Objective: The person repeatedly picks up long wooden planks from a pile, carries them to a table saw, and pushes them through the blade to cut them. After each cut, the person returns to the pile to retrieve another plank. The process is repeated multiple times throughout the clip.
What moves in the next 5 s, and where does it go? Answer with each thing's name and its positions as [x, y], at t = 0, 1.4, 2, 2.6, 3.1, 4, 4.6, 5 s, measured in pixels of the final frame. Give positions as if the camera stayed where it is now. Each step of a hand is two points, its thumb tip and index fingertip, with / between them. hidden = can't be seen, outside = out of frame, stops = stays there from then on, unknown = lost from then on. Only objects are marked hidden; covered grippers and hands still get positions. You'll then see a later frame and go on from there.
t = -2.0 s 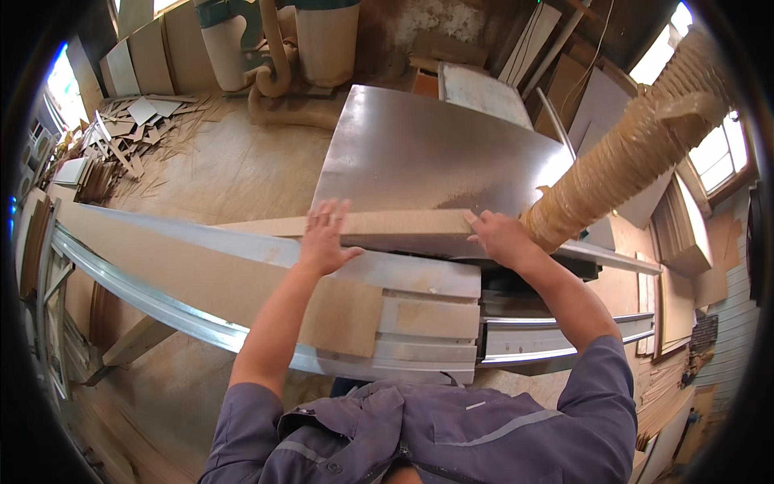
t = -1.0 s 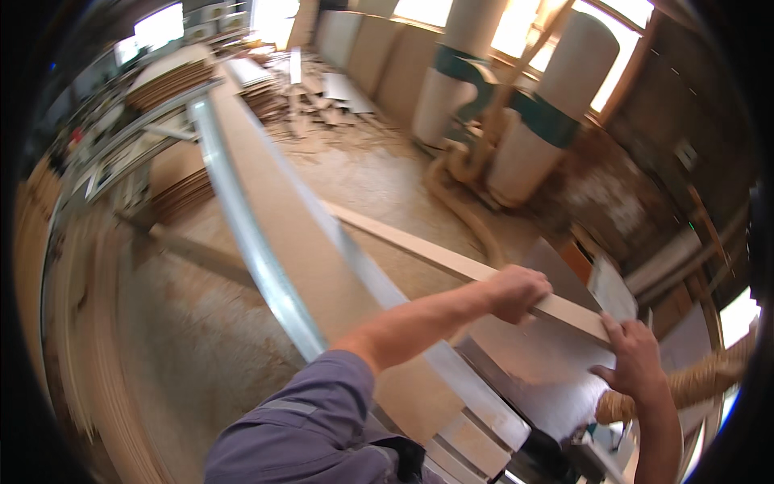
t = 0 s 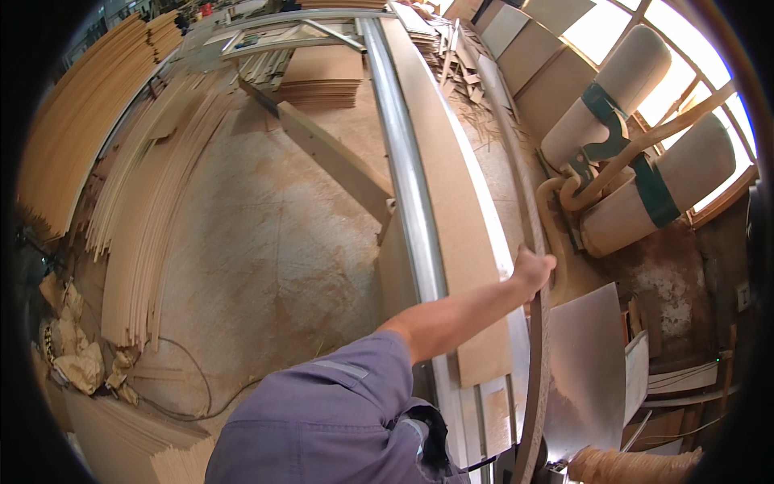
narrow wooden strip: [533, 248] [120, 226] [143, 216] [108, 197] [108, 197] hidden hidden hidden
left hand: [550, 260]/[540, 250] [168, 391]/[143, 381] [162, 393]/[155, 393] [111, 262]/[106, 263] [119, 272]/[112, 268] [175, 241]/[176, 240] [227, 216]/[228, 216] [273, 181]/[276, 178]
right hand: outside [106, 266]/[109, 265] [133, 235]/[135, 245] [116, 203]/[124, 202] [163, 236]/[173, 236] [228, 247]/[238, 249] [284, 264]/[292, 266] [301, 284]/[309, 288]

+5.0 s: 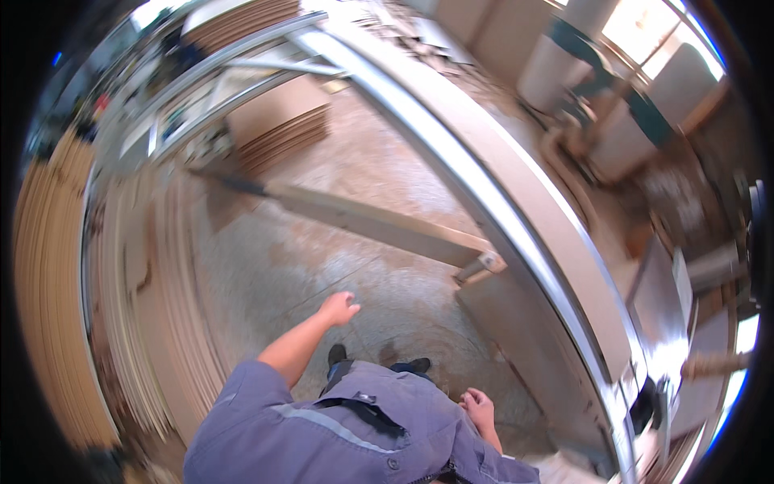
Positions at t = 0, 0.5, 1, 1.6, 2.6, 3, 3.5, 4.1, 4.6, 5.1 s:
long wide fibreboard plank: [514, 163] [514, 163] [475, 129] [478, 144] [511, 252] [524, 278] [522, 291] [545, 310] [578, 333] [560, 338]
aluminium sliding saw table: [502, 188] [502, 188] [502, 188] [502, 188] [538, 253] [549, 277] [549, 289] [570, 312] [600, 341] [585, 349]
left hand: [357, 308]/[352, 298] [496, 225]/[493, 209] [539, 218]/[537, 197] [541, 231]/[535, 211] [414, 163]/[408, 170] [412, 136]/[407, 153] [416, 141]/[408, 147] [424, 173]/[417, 171] [493, 210]/[489, 228] [563, 306]/[554, 318]
right hand: [466, 394]/[467, 390] [549, 366]/[563, 360] [565, 344]/[581, 335] [569, 361]/[582, 354] [556, 356]/[568, 349] [553, 348]/[572, 347] [566, 340]/[545, 347] [586, 365]/[567, 379] [603, 407]/[590, 410] outside

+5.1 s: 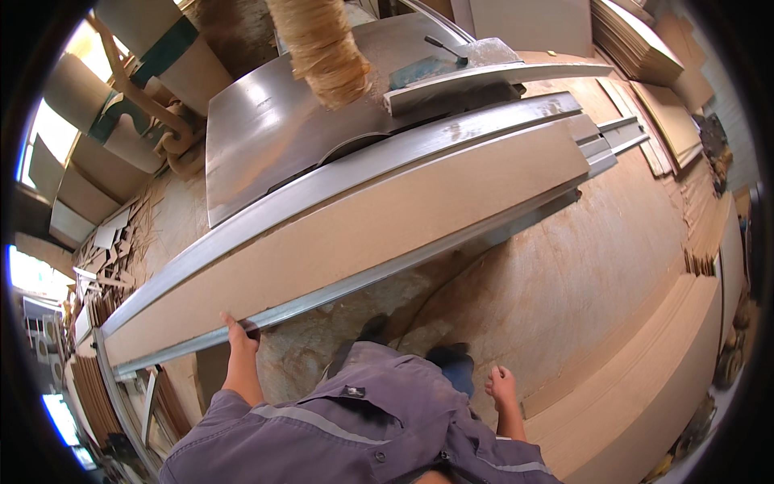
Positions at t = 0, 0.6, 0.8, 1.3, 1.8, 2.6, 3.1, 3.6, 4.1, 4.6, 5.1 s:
long wide fibreboard plank: [321, 244] [409, 192] [450, 187] [525, 160] [588, 142] [611, 137] [623, 136] [625, 126] [622, 117] [616, 102] [618, 101]
aluminium sliding saw table: [321, 236] [409, 184] [455, 176] [549, 143] [625, 118] [649, 112] [658, 118] stops
left hand: [219, 313]/[236, 317] [347, 236]/[362, 246] [406, 224]/[412, 240] [529, 179]/[525, 200] [560, 176]/[552, 201] [614, 167]/[610, 179] [637, 161]/[631, 160] [637, 149]/[630, 147] [636, 140]/[632, 134] [631, 121]/[627, 110] [630, 120]/[627, 108]
right hand: [493, 367]/[495, 365] [620, 238]/[617, 236] [624, 225]/[622, 235] [633, 161]/[629, 158] [636, 143]/[628, 121] [646, 132]/[637, 112] [650, 124]/[647, 115] [650, 114]/[648, 111] [644, 102]/[640, 98] [633, 87]/[633, 92] [633, 84]/[632, 89]

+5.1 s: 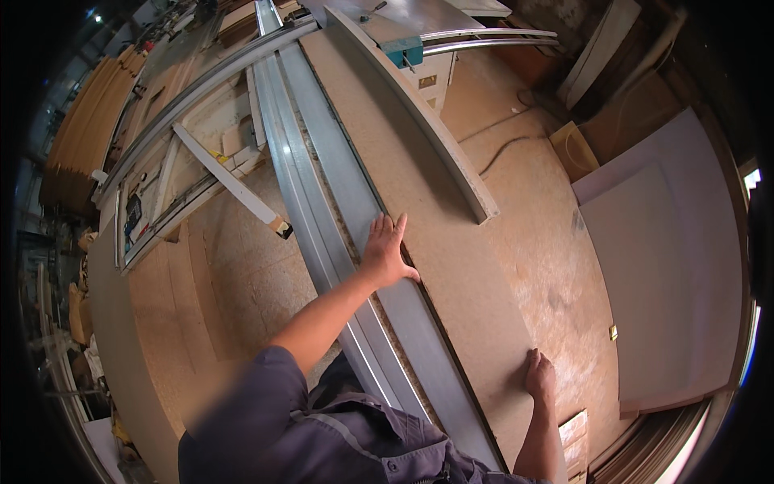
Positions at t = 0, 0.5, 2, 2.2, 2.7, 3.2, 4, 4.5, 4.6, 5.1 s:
long wide fibreboard plank: [445, 248] [443, 239] [450, 275] [445, 270] [459, 295] [484, 363] [486, 377] [505, 431] [486, 419] [473, 412]
aluminium sliding saw table: [357, 254] [357, 254] [372, 291] [369, 283] [374, 328] [423, 450] [426, 414] [448, 457] [419, 435] [437, 469]
left hand: [416, 276]/[402, 213] [412, 262]/[392, 201] [380, 187]/[355, 170] [374, 175]/[350, 159] [421, 268]/[384, 240] unknown
right hand: [536, 350]/[531, 360] [532, 346]/[538, 342] [464, 383]/[464, 361] [455, 373]/[456, 351] [449, 375]/[451, 352] [485, 467]/[492, 457] [484, 473]/[488, 463] [478, 463]/[487, 453] [478, 473]/[488, 465] outside

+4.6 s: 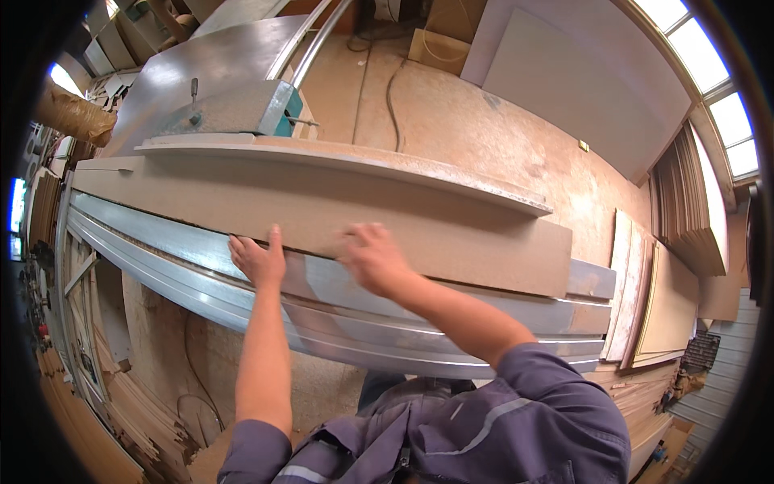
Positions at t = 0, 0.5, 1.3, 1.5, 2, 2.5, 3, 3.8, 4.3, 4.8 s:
long wide fibreboard plank: [296, 208] [262, 213] [215, 201] [197, 201] [178, 206] [153, 206] [144, 199] [130, 206] [105, 217] [82, 215]
aluminium sliding saw table: [236, 281] [233, 286] [198, 270] [182, 269] [166, 262] [144, 255] [140, 250] [129, 242] [85, 221] [85, 221]
left hand: [276, 226]/[234, 230] [240, 229]/[218, 235] [225, 228]/[199, 237] [215, 231]/[193, 237] [174, 226]/[165, 231] [147, 222]/[139, 225] [133, 216]/[128, 211] [117, 215]/[113, 212] [114, 214]/[107, 206] [130, 173]/[130, 159]
right hand: [350, 260]/[342, 239] [535, 278]/[538, 292] [427, 253]/[441, 267] [376, 246]/[392, 259] [290, 234]/[308, 248] [227, 229]/[243, 242] [187, 222]/[201, 234] [152, 226]/[161, 235] [132, 244]/[140, 251] [100, 179]/[104, 174]

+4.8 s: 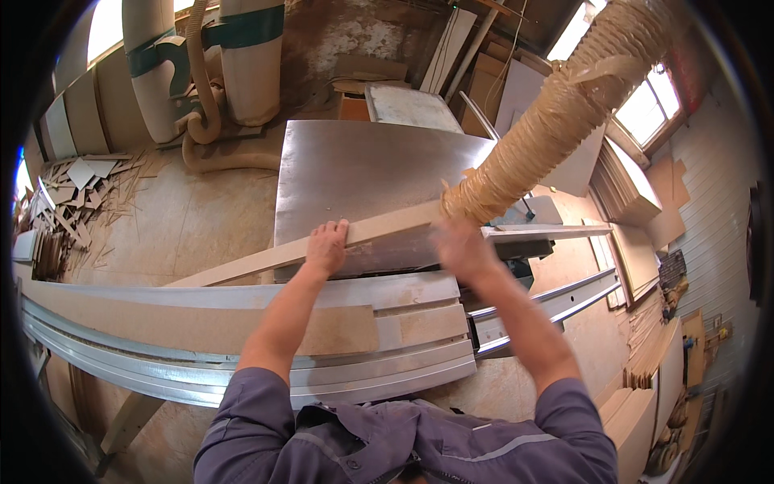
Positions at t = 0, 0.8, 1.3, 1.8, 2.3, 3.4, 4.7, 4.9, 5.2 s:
narrow wooden strip: [308, 247] [252, 249] [238, 246] [211, 232] [257, 265] outside outside outside outside
left hand: [332, 244]/[335, 221] [264, 253]/[274, 236] [262, 248]/[269, 224] [211, 243]/[187, 232] [217, 258]/[220, 263] unknown
right hand: [427, 239]/[431, 233] [385, 224]/[384, 219] [381, 187]/[380, 184] [366, 178]/[333, 158] [477, 287]/[455, 270] outside outside unknown

